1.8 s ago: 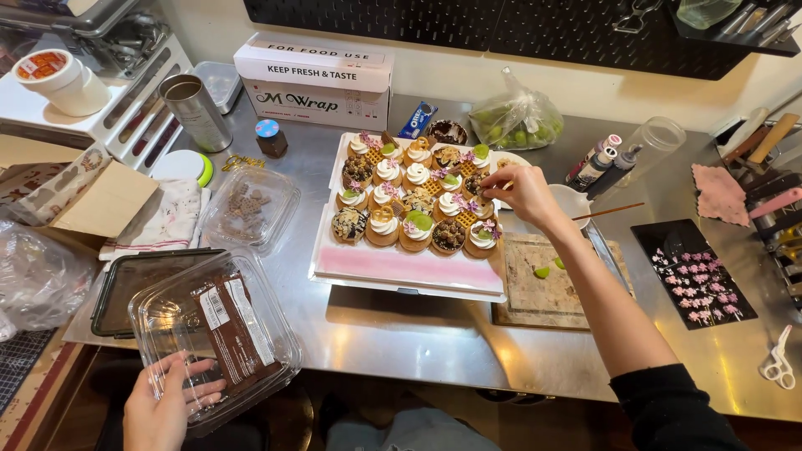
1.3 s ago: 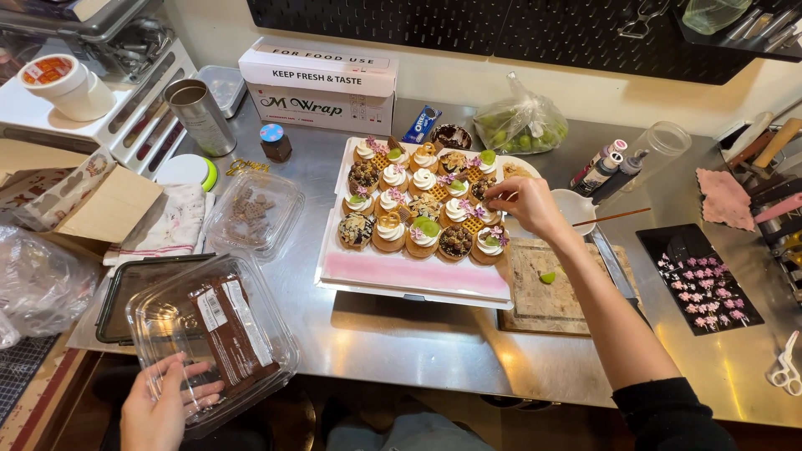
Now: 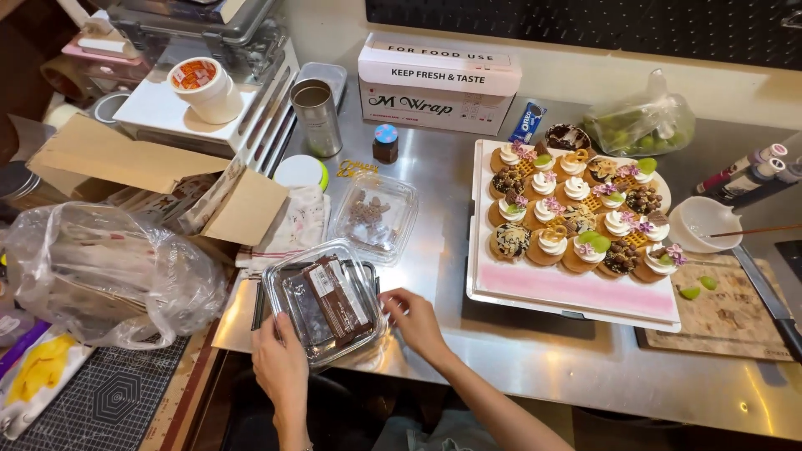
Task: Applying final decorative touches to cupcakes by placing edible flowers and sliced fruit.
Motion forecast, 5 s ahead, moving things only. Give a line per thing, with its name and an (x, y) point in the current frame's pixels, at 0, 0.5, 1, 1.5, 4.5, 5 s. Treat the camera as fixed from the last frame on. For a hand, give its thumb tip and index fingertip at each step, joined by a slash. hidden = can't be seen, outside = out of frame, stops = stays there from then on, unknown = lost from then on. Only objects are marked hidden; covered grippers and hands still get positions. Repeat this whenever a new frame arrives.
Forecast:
left hand: (279, 316)/(278, 315) (285, 329)/(273, 324) (275, 332)/(282, 327) (303, 348)/(284, 332) unknown
right hand: (387, 292)/(381, 295) (410, 236)/(414, 229) (367, 291)/(370, 287) (357, 285)/(370, 265) unknown

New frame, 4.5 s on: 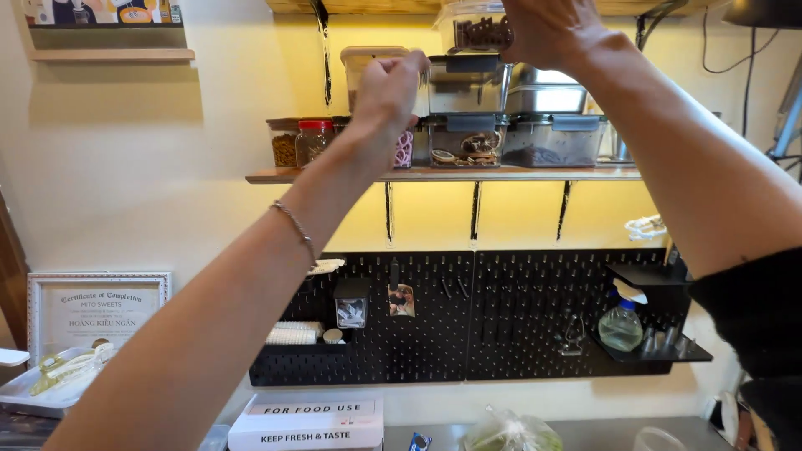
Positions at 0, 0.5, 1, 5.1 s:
left hand: (428, 59)/(419, 70) (330, 99)/(327, 86) outside/(37, 424) (708, 303)/(685, 277)

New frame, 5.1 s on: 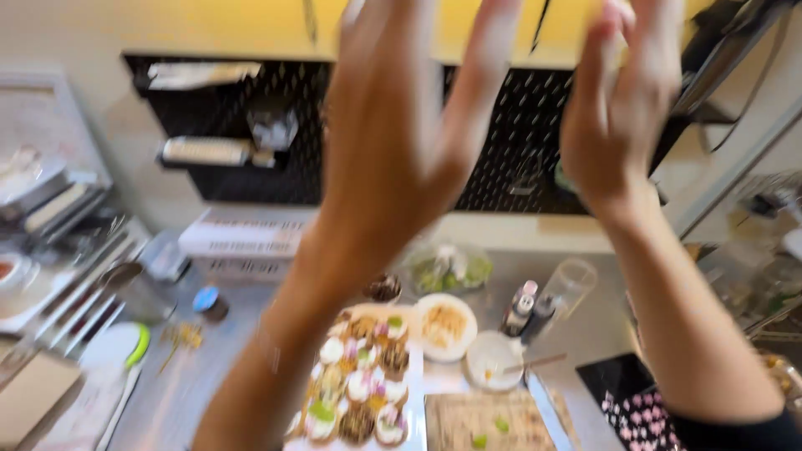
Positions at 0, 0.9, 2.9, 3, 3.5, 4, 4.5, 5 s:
black board with pink flowers: (630, 401) (630, 401) (630, 401) (630, 401) (630, 401) (630, 401) (630, 401) (638, 419)
white flower-lifter scissors: hidden hidden outside outside outside (682, 359) (723, 384) (748, 443)
white tray of cupcakes: (357, 382) (332, 405) (335, 354) stops
left hand: (454, 79)/(448, 27) outside outside outside (692, 411)/(680, 385) (639, 343)/(633, 340) (645, 351)/(651, 352) outside
right hand: (615, 93)/(626, 1) outside outside outside outside (684, 373)/(690, 365) (724, 406)/(729, 398) outside

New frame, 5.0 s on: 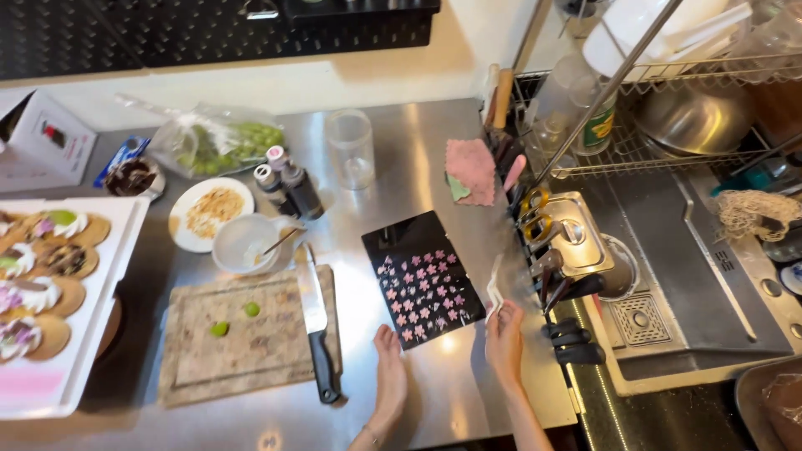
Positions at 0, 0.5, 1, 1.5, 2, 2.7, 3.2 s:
black board with pink flowers: (422, 278) (430, 275) (431, 267) (196, 311) outside outside outside
white flower-lifter scissors: (494, 288) (510, 292) (529, 296) (306, 279) outside outside outside
left hand: (390, 338)/(384, 326) (386, 314)/(394, 307) (390, 329)/(388, 327) outside/(35, 408) outside outside outside
right hand: (493, 315)/(500, 305) (504, 313)/(508, 307) (503, 320)/(532, 315) (286, 310)/(307, 293) outside outside outside

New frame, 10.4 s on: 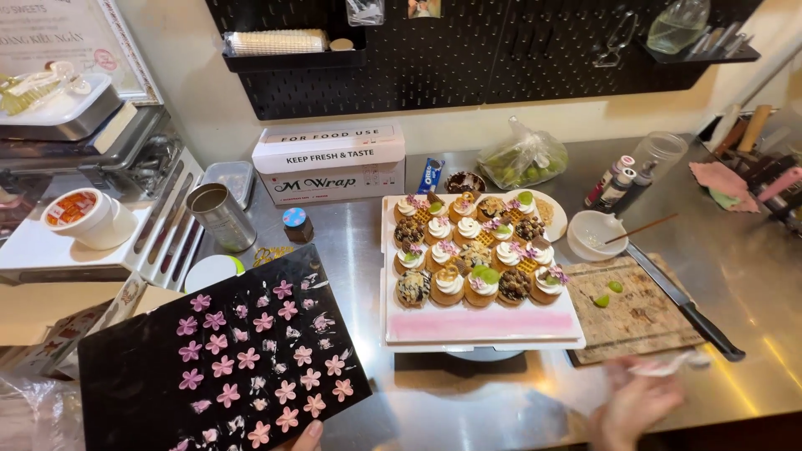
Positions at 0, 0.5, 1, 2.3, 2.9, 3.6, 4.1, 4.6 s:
black board with pink flowers: hidden hidden outside outside (301, 353) (295, 357) (337, 357) (362, 372)
white flower-lifter scissors: (664, 366) (595, 362) outside (582, 376) (481, 360) (464, 336) (446, 319) (439, 324)
right hand: (645, 359)/(658, 365) (580, 367)/(583, 370) outside (584, 404)/(597, 385) (528, 389)/(527, 353) (520, 358)/(512, 322) (510, 328)/(491, 300) (505, 328)/(473, 307)

